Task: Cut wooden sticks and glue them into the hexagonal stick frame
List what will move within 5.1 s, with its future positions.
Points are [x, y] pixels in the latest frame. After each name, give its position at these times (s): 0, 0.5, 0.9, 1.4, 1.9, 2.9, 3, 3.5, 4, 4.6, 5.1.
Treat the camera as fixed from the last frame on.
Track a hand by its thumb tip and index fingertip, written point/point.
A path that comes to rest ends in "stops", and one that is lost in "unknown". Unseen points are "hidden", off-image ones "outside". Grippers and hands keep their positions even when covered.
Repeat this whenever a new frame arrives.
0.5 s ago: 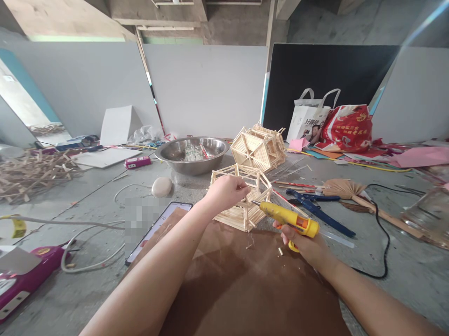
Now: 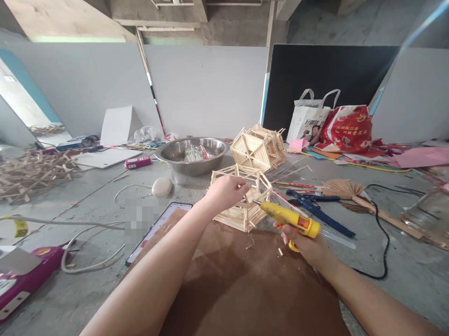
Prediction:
yellow hot glue gun: [290, 220] [299, 211] [314, 199] [317, 197] [314, 198] [310, 200] [309, 198] [303, 201] [307, 199] [323, 189] [302, 180]
open hexagonal stick frame: [241, 199] [241, 199] [241, 199] [241, 199] [241, 193] [229, 195] [228, 195] [228, 195] [235, 197] stops
brown mat: [242, 286] [242, 286] [242, 286] [242, 286] [242, 286] [242, 286] [242, 286] [242, 286] [242, 286] [228, 310] [240, 299]
right hand: [280, 225]/[278, 227] [290, 215]/[285, 220] [306, 203]/[294, 206] [310, 199]/[299, 203] [307, 199]/[297, 203] [304, 200]/[295, 205] [303, 201]/[293, 206] [297, 204]/[288, 210] [302, 201]/[293, 207] [318, 191]/[305, 196] [296, 179]/[289, 186]

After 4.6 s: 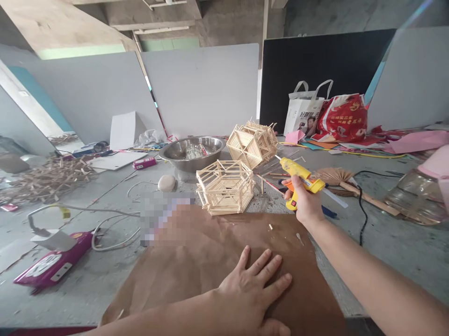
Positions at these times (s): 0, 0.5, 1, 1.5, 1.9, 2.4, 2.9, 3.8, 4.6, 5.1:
yellow hot glue gun: [300, 175] [284, 169] [286, 175] [283, 175] [283, 176] [281, 177] [280, 178] [293, 169] [302, 167] [289, 172]
brown mat: [221, 273] [232, 268] [239, 259] stops
left hand: outside/[295, 276] [319, 320]/[309, 266] unknown
right hand: [294, 177]/[286, 182] [278, 169]/[274, 175] [277, 176]/[274, 182] [276, 176]/[273, 182] [275, 177]/[272, 183] [273, 178]/[270, 184] [272, 179]/[270, 184] [287, 170]/[283, 176] [295, 167]/[289, 174] [294, 166]/[282, 174]

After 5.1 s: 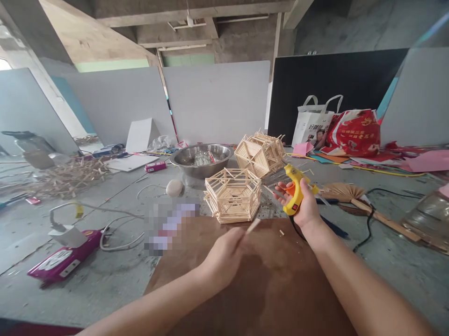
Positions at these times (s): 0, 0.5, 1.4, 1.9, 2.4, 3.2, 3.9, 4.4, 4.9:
yellow hot glue gun: [297, 185] [276, 190] [279, 188] [281, 192] [291, 182] [293, 198] [289, 208] [288, 212] [288, 212]
short wooden stick: [252, 227] [207, 210] [201, 208] [201, 211] [188, 185] [238, 183] [241, 190] stops
left hand: [249, 237]/[250, 250] [212, 217]/[214, 220] [206, 211]/[208, 214] [205, 213]/[207, 216] [193, 198]/[198, 193] [241, 184]/[240, 178] [245, 189]/[245, 187] stops
right hand: [303, 179]/[290, 186] [281, 182]/[272, 192] [281, 181]/[274, 191] [280, 187]/[275, 191] [290, 179]/[283, 186] [292, 201]/[283, 205] [285, 213]/[279, 218] [283, 217]/[280, 228] [282, 217]/[282, 228]

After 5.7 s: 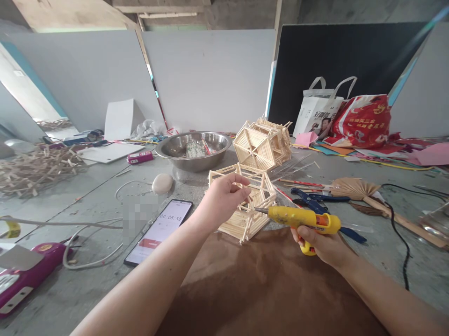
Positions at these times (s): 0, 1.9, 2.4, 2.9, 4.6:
yellow hot glue gun: [304, 220] [303, 229] [303, 230] [303, 229] hidden
short wooden stick: [247, 196] [238, 180] stops
left hand: [251, 190]/[249, 187] [244, 188]/[237, 163] [244, 189]/[239, 172] [243, 189]/[238, 173] [244, 192]/[246, 181]
right hand: [297, 229]/[298, 240] [287, 241]/[299, 245] stops

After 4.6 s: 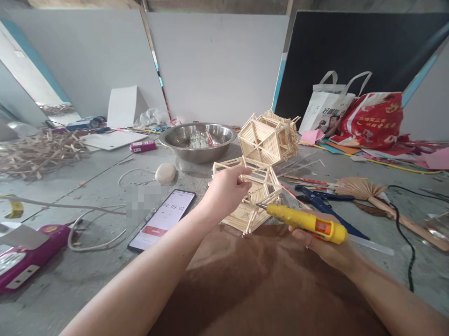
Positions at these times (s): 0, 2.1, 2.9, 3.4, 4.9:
yellow hot glue gun: hidden [307, 223] [311, 221] [324, 217] [307, 220]
short wooden stick: [246, 172] [251, 192] hidden hidden [248, 192]
left hand: [250, 184]/[251, 173] [250, 190]/[253, 187] [265, 185]/[253, 201] [275, 194]/[267, 214] [251, 198]/[251, 194]

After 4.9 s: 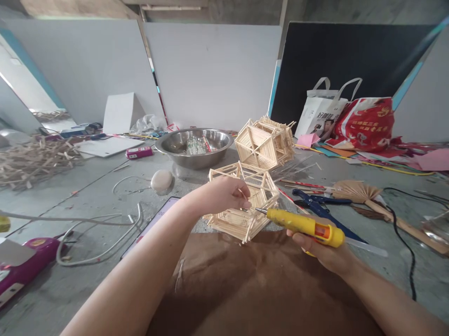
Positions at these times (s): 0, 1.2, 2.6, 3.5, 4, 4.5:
right hand: [292, 237]/[289, 235] [291, 237]/[291, 237] [294, 237]/[294, 239] [292, 240]/[306, 248] [291, 245]/[308, 250] [290, 244]/[305, 248]

